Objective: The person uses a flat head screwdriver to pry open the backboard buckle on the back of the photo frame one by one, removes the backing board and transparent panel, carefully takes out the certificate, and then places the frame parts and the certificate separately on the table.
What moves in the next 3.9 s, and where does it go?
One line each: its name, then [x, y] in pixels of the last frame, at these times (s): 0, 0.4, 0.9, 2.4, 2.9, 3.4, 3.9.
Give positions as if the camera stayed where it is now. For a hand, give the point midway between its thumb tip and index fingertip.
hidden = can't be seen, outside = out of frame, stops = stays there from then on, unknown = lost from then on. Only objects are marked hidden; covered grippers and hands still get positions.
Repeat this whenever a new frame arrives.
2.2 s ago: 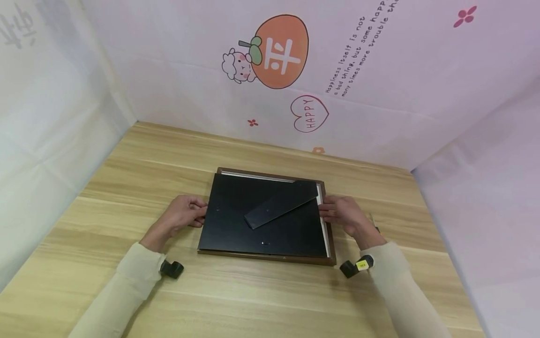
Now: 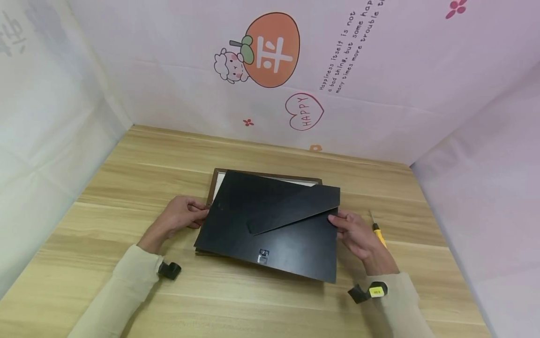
black backing board with stand: [272, 223] [283, 211] [305, 193] [331, 203] [335, 207] [336, 213] [334, 215]
brown wooden photo frame: [264, 216] [260, 216] [257, 219] [233, 229] [230, 230] stops
left hand: [213, 211] [212, 213] [204, 218] [176, 227] [172, 228] stops
right hand: [331, 216] [342, 211] [361, 206] [364, 232] [364, 239] [362, 245] [359, 254]

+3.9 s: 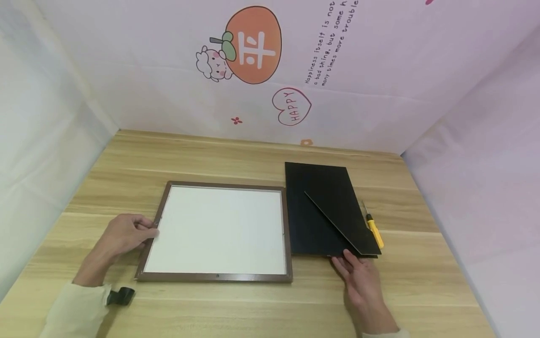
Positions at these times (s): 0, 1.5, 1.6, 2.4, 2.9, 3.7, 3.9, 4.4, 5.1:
black backing board with stand: [326, 209] [323, 208] [323, 207] [309, 206] stops
right hand: [352, 246] [364, 253] [363, 253] [304, 230] [263, 237] [245, 253] [245, 256] [251, 261] [259, 262]

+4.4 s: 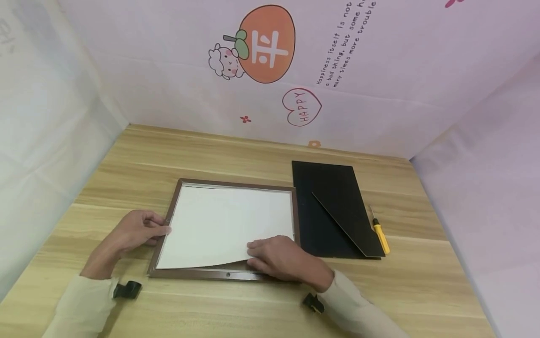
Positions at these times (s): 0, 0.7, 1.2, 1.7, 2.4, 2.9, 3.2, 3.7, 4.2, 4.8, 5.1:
brown wooden photo frame: [230, 228] [230, 228] [230, 228] [230, 229] [230, 229] [230, 230] [230, 232] [230, 233] [230, 238] stops
pink-bordered certificate: [230, 226] [228, 231] [228, 241] [228, 243] [228, 244] [222, 227] [235, 206] [246, 146] [246, 142] [238, 150] [237, 152]
left hand: [174, 229] [173, 229] [173, 229] [173, 229] [173, 229] [172, 230] [173, 231] [173, 235] [172, 240] stops
right hand: [256, 261] [265, 262] [265, 278] [277, 279] [284, 271] [296, 225] [303, 189] [294, 126] [284, 114] [284, 126] [283, 129]

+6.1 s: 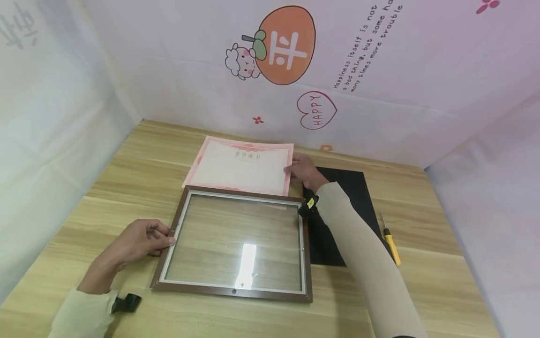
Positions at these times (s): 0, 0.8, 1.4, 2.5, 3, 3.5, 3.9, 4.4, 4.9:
left hand: [179, 239] [178, 242] [178, 244] [177, 246] [177, 246] [177, 245] [175, 243] [198, 243] [223, 264]
right hand: [289, 164] [293, 166] [294, 172] [294, 166] [272, 212] [295, 229] unknown

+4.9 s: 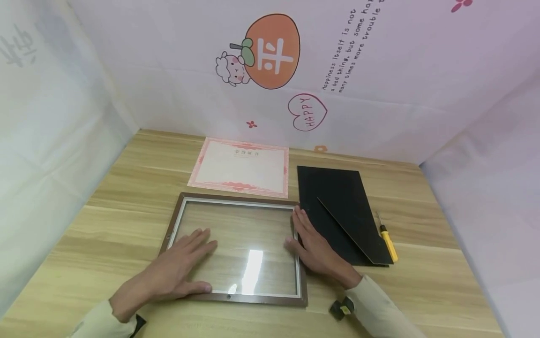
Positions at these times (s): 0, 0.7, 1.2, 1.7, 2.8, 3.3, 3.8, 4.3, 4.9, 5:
left hand: [219, 264] [222, 268] [221, 270] [219, 270] [230, 279] [230, 276] [225, 276] [222, 281] [219, 255] [217, 250]

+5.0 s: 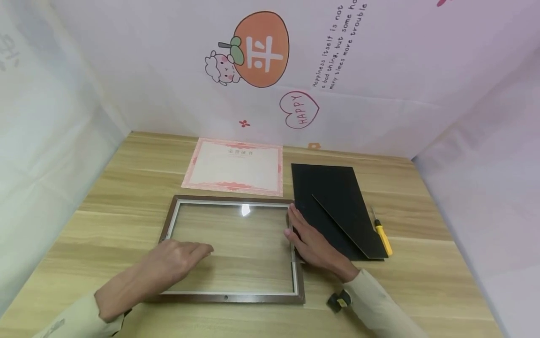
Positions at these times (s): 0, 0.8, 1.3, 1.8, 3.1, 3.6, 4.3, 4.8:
transparent panel: [228, 240] [224, 232] [207, 215] [146, 188] [129, 211] stops
left hand: [211, 251] [207, 235] [188, 204] [117, 156] [97, 189] [106, 193] [97, 199] [96, 203]

